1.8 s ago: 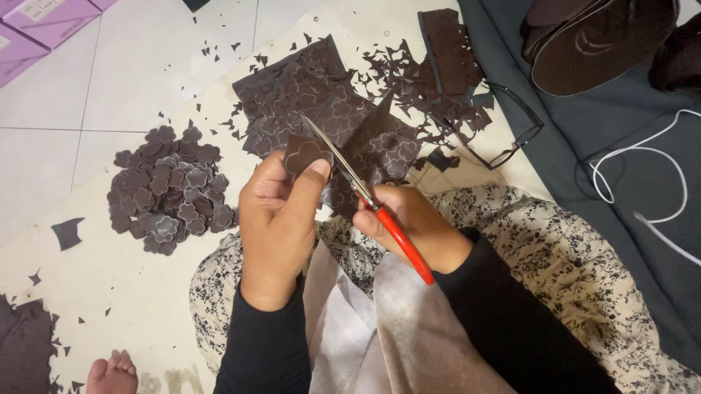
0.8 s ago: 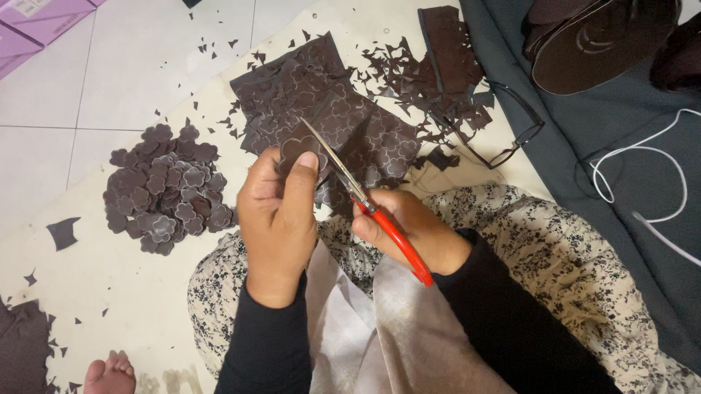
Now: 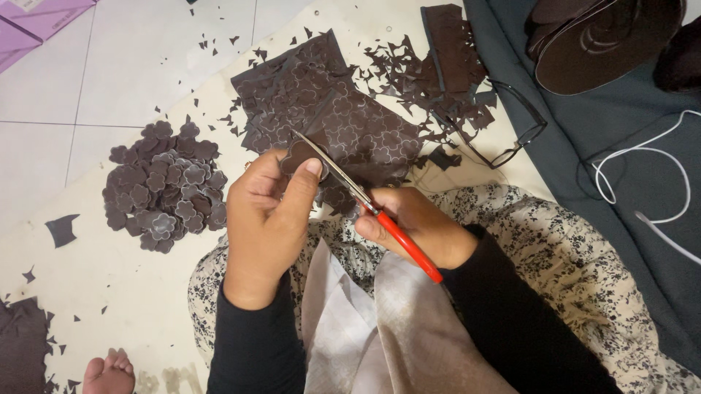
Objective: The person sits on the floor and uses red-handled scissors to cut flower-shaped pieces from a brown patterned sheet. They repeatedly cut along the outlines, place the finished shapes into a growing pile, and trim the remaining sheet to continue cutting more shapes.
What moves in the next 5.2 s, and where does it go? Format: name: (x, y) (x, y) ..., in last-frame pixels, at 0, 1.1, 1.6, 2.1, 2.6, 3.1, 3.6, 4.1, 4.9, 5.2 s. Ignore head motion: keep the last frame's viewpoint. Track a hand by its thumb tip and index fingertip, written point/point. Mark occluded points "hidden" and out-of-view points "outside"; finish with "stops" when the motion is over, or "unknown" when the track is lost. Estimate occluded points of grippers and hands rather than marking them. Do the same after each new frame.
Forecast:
red-handled scissors: (373, 207) (372, 200) (368, 204) (372, 202) (371, 205) (371, 205) (368, 199) (362, 198) (318, 154) (278, 134)
small brown flower cutout: (305, 163) (324, 156) (302, 155) (311, 156) (308, 160) (310, 162) (312, 157) (308, 159) (264, 117) (228, 95)
left hand: (313, 166)/(320, 169) (323, 160)/(321, 165) (298, 156)/(297, 151) (315, 159)/(315, 157) (313, 161)/(312, 159) (313, 164)/(314, 158) (321, 163)/(327, 156) (317, 163)/(324, 157) (273, 119)/(282, 114) (236, 96)/(245, 94)
right hand: (356, 226)/(373, 235) (353, 212)/(368, 224) (346, 219)/(368, 231) (353, 214)/(363, 222) (351, 220)/(364, 224) (353, 218)/(366, 222) (348, 216)/(359, 218) (349, 215)/(358, 224) (306, 159)/(319, 189) (264, 137)/(291, 174)

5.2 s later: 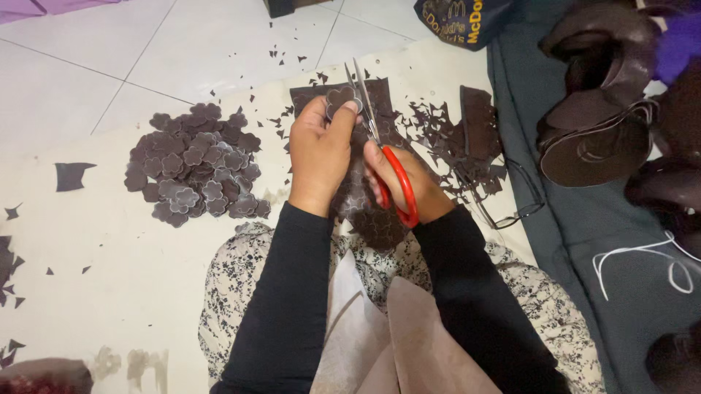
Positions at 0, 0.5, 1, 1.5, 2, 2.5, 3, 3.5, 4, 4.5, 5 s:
red-handled scissors: (379, 146) (361, 148) (372, 166) (390, 172) (393, 168) (396, 166) (392, 166) (396, 161) (399, 166) (419, 161) (431, 195)
small brown flower cutout: (343, 103) (325, 106) (335, 117) (353, 123) (357, 118) (350, 114) (354, 118) (368, 118) (366, 122) (370, 116) (288, 149)
left hand: (351, 106)/(356, 107) (333, 106)/(340, 105) (343, 121)/(350, 122) (361, 128)/(367, 128) (364, 121)/(371, 122) (356, 118)/(362, 123) (360, 124)/(368, 127) (366, 117)/(361, 117) (363, 120)/(360, 118) (363, 118)/(367, 110) (287, 133)/(281, 132)
right hand: (371, 144)/(373, 180) (352, 148)/(361, 183) (362, 166)/(363, 202) (380, 174)/(387, 205) (385, 172)/(391, 201) (384, 170)/(399, 195) (383, 172)/(392, 195) (387, 163)/(392, 191) (388, 166)/(396, 198) (404, 167)/(410, 196) (410, 208)/(419, 220)

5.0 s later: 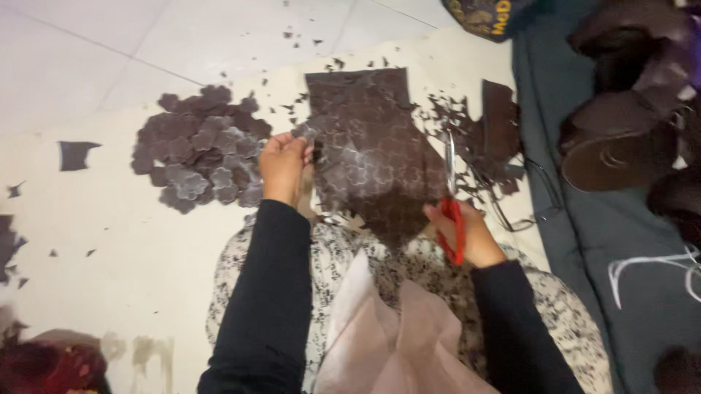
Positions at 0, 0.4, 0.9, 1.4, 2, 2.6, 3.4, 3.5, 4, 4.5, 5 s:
red-handled scissors: (451, 195) (471, 213) (487, 245) (505, 274) (490, 111) (519, 154) (528, 148) (528, 149) (523, 163) (473, 175) (456, 184)
brown strip with two flower outlines: hidden hidden hidden (347, 142) (409, 116) (428, 142) (440, 135) (442, 136) (470, 148) (424, 138) (432, 137)
left hand: (305, 123)/(298, 120) (259, 113)/(225, 108) (355, 162)/(346, 128) (351, 134)/(341, 131) (377, 112)/(372, 106) (433, 150)/(434, 154) (406, 132)/(406, 123) (404, 135)/(404, 125) (459, 174)/(460, 112) (429, 136)/(430, 132) (440, 130)/(441, 131)
right hand: (428, 207)/(437, 220) (448, 224)/(457, 238) (458, 258)/(476, 264) (473, 303)/(483, 288) (441, 130)/(459, 136) (468, 167)/(482, 167) (481, 158)/(496, 160) (481, 162)/(495, 162) (490, 172)/(497, 169) (442, 200)/(449, 198) (446, 195)/(427, 184)

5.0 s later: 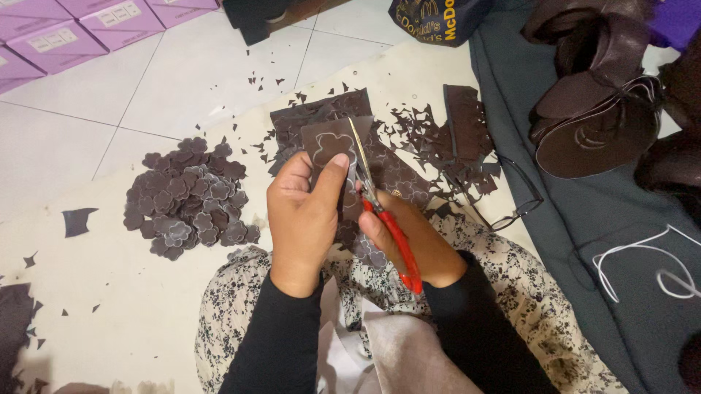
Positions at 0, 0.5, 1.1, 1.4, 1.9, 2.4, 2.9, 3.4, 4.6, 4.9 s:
red-handled scissors: (376, 205) (380, 200) (380, 196) (385, 199) (391, 199) (386, 198) (391, 199) (391, 191) (373, 198) (375, 199)
brown strip with two flower outlines: (335, 167) (338, 163) (338, 162) (340, 163) (353, 167) (360, 171) (350, 171) (348, 149) (322, 156) (318, 153)
left hand: (339, 160)/(344, 160) (344, 153)/(350, 155) (341, 153)/(348, 153) (341, 152)/(348, 150) (353, 153)/(362, 152) (357, 155)/(365, 145) (350, 157)/(356, 148) (357, 164)/(353, 179) (341, 153)/(333, 147) (339, 152)/(329, 147)
right hand: (360, 218)/(355, 207) (366, 208)/(355, 188) (365, 210)/(363, 211) (368, 209)/(383, 224) (376, 214)/(382, 221) (375, 221)/(362, 207) (374, 208)/(386, 223) (374, 193)/(390, 214) (361, 207)/(364, 222) (363, 203)/(371, 224)

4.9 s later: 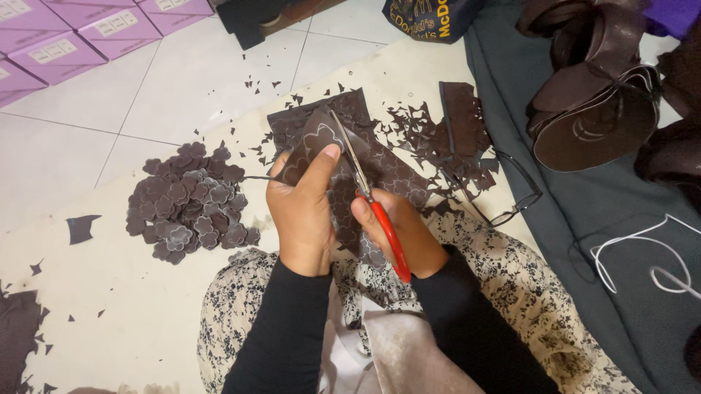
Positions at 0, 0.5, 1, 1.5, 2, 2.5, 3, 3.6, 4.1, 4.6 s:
red-handled scissors: (368, 197) (372, 196) (377, 197) (377, 196) (384, 195) (385, 192) (378, 185) (372, 194) (374, 197) (375, 199)
brown strip with two flower outlines: (309, 153) (303, 150) (313, 151) (314, 154) (317, 156) (312, 150) (325, 135) (308, 135) (301, 125) (308, 121)
left hand: (330, 152)/(321, 147) (325, 148)/(310, 152) (338, 155)/(322, 145) (339, 153)/(325, 148) (343, 163)/(331, 153) (329, 155)/(321, 141) (339, 148)/(345, 150) (335, 147)/(337, 145) (327, 145)/(331, 141) (328, 152)/(333, 148)
right hand: (355, 202)/(366, 223) (358, 207)/(375, 228) (363, 204)/(372, 222) (360, 201)/(378, 223) (367, 207)/(386, 220) (370, 197)/(392, 219) (364, 186)/(361, 207) (357, 199)/(364, 219) (358, 204)/(377, 224) (361, 208)/(380, 225)

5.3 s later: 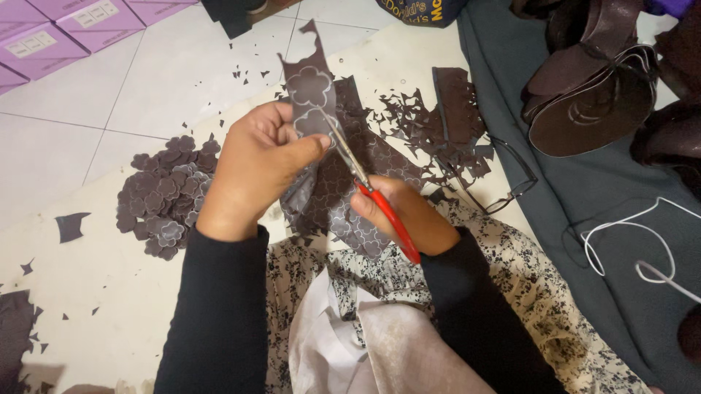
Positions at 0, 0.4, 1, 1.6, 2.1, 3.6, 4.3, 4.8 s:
red-handled scissors: (368, 187) (368, 162) (336, 122) (312, 147) (317, 156) (330, 177) (331, 180) (329, 184)
brown strip with two flower outlines: (311, 102) (318, 78) (274, 47) (243, 82) (237, 85) (266, 105) (268, 109) (269, 115)
left hand: (322, 141)/(321, 127) (327, 111)/(321, 108) (292, 76)/(285, 76) (272, 100)/(267, 110) (268, 109)/(261, 115) (269, 133)/(274, 136) (271, 138)/(276, 143) (269, 143)/(275, 148)
right hand: (350, 200)/(367, 213) (353, 165)/(375, 192) (324, 125)/(348, 158) (296, 147)/(312, 177) (299, 159)/(319, 190) (309, 197)/(333, 206) (314, 187)/(342, 209) (317, 194)/(341, 212)

